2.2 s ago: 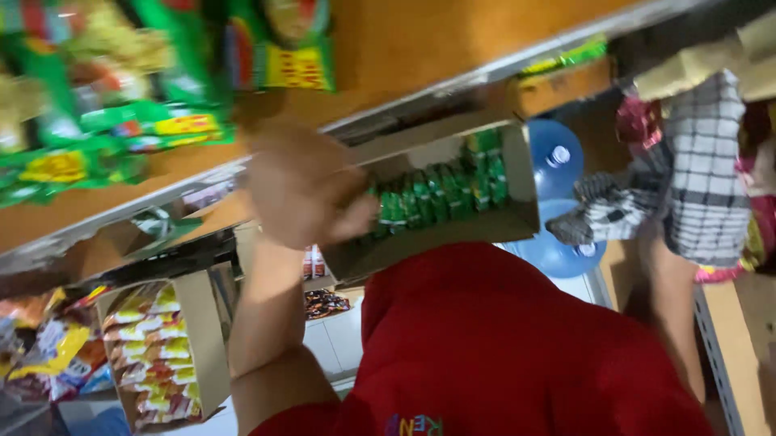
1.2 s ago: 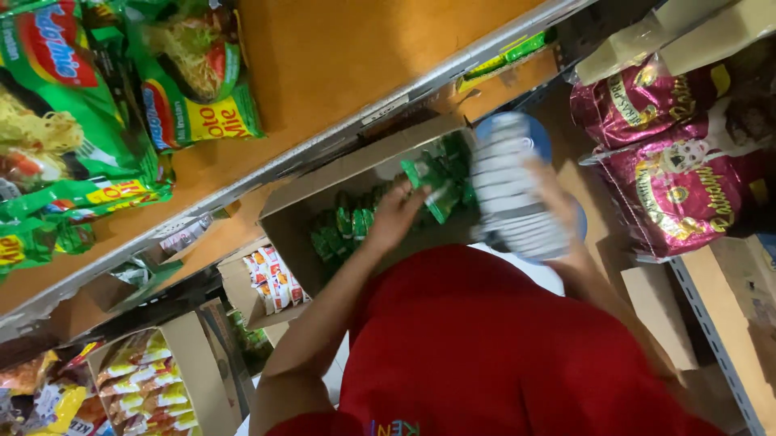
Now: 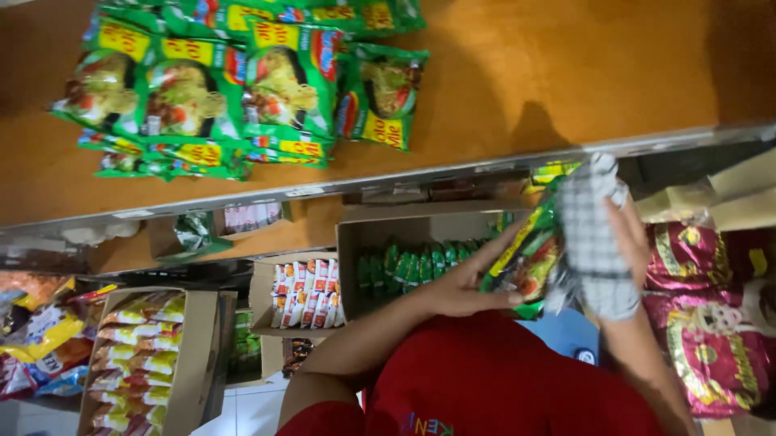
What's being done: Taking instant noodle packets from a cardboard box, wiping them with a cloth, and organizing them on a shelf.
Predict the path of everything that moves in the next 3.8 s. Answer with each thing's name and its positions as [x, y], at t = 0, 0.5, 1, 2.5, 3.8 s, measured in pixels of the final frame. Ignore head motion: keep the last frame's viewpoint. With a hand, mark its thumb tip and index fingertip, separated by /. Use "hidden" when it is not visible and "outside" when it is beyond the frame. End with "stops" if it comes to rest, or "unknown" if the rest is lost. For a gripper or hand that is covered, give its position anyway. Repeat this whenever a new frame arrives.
black-and-white checkered cloth: [594, 236] [572, 162] [475, 107] [612, 252] [562, 220]
green Soto Mie noodle packet: [527, 254] [480, 150] [393, 107] [402, 69] [402, 69]
green Soto Mie noodle packet: hidden hidden hidden [492, 225] [506, 244]
left hand: [520, 298]/[523, 222] [465, 215]/[423, 150] [348, 167]/[332, 132] [489, 224]/[486, 225] [491, 284]/[500, 230]
right hand: [597, 212]/[604, 179] [533, 160]/[529, 137] [440, 98]/[441, 91] [576, 258]/[593, 233] [555, 218]/[562, 189]

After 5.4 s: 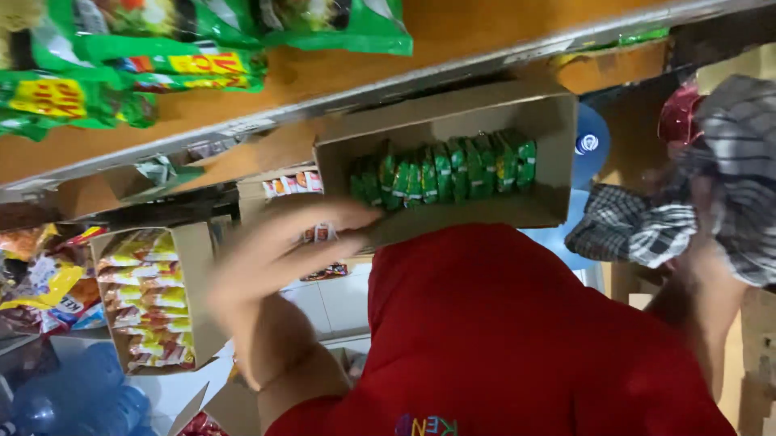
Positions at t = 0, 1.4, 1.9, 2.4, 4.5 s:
black-and-white checkered cloth: [703, 194] [599, 155] [515, 240] [578, 207] [663, 185]
green Soto Mie noodle packet: hidden [520, 187] [567, 136] [502, 219] hidden
left hand: [340, 248]/[343, 212] [479, 172]/[485, 170] [526, 184]/[542, 115] [530, 250]/[535, 160] [403, 181]/[402, 182]
right hand: [713, 209]/[725, 191] [579, 175]/[589, 132] [545, 242]/[563, 215] [574, 218]/[611, 169] [664, 152]/[671, 111]

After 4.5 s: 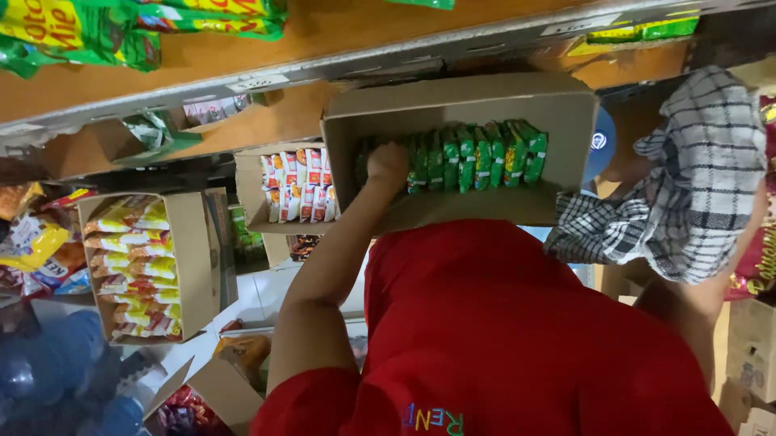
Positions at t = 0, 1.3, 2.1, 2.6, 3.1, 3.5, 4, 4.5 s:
black-and-white checkered cloth: [691, 182] [563, 118] [620, 139] [677, 143] [705, 174] [732, 189] [756, 184] [560, 142]
green Soto Mie noodle packet: [398, 167] [486, 148] [523, 167] outside hidden hidden hidden hidden
green Soto Mie noodle packet: hidden hidden hidden hidden hidden hidden [435, 157] [496, 165]
left hand: [399, 161]/[397, 162] [439, 159]/[433, 168] [501, 218]/[513, 139] outside unknown
right hand: [695, 145]/[714, 99] [541, 134]/[533, 110] [643, 126]/[635, 92] [729, 134]/[726, 125] outside/[751, 137] [752, 197]/[709, 179] [718, 185]/[743, 158] [535, 154]/[535, 129]

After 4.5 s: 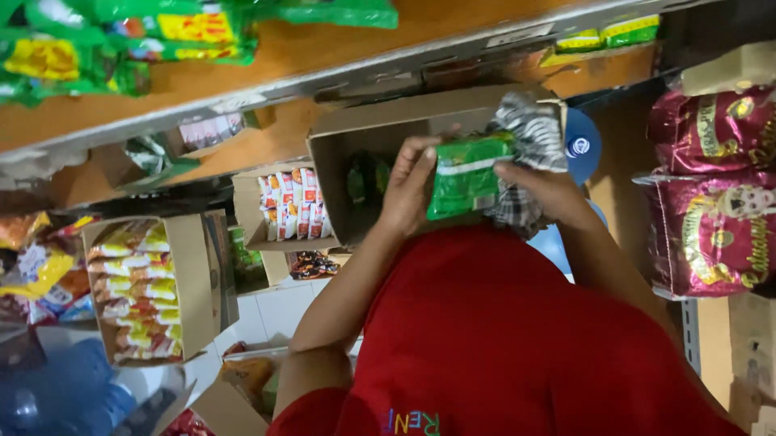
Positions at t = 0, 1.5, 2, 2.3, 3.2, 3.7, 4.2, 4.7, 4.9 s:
black-and-white checkered cloth: [529, 151] [462, 198] [433, 186] [521, 133] [527, 173] [614, 165] [658, 154] [644, 162] [643, 157]
green Soto Mie noodle packet: [468, 176] [464, 121] [443, 122] [459, 159] [396, 116] outside [347, 17] outside outside
left hand: [434, 154]/[439, 149] [434, 136]/[448, 107] [425, 148]/[449, 123] [426, 152]/[453, 125] [376, 154]/[318, 103] outside [356, 12]/outside [433, 175]/[424, 146] [424, 170]/[418, 165]
right hand: [505, 163]/[505, 141] [508, 196]/[498, 172] [438, 202]/[421, 176] [513, 144]/[498, 120] [501, 197]/[508, 172] [581, 182]/[595, 160] [608, 173]/[646, 143] [596, 182]/[646, 138] [597, 178]/[638, 135]

